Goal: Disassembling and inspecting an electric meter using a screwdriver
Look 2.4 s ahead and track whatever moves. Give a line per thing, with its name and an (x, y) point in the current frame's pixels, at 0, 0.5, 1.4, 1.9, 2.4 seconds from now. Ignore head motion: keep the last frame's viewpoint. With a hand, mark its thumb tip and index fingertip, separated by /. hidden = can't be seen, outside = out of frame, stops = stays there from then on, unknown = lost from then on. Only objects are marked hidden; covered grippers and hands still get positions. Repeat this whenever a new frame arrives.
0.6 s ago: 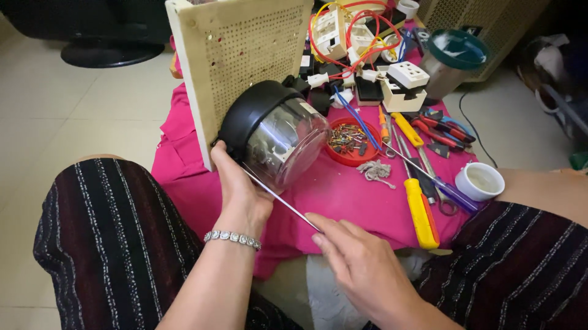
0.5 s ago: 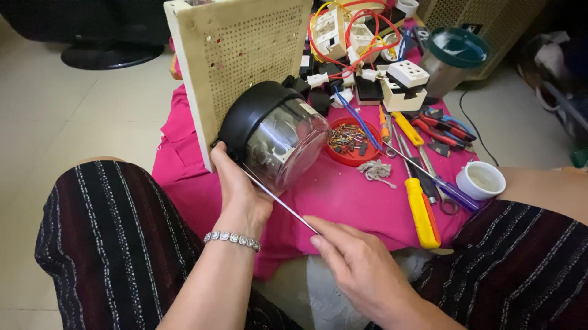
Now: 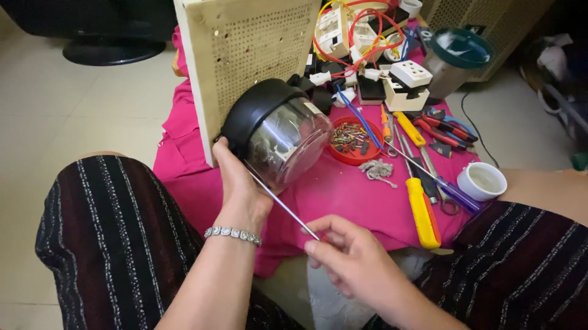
long screwdriver with red handle: (303, 225) (301, 229) (298, 228) (293, 219) (294, 225)
right hand: (312, 247)/(305, 237) (322, 229)/(291, 229) (319, 232)/(291, 236) (305, 233)/(293, 227) (299, 226)/(278, 242)

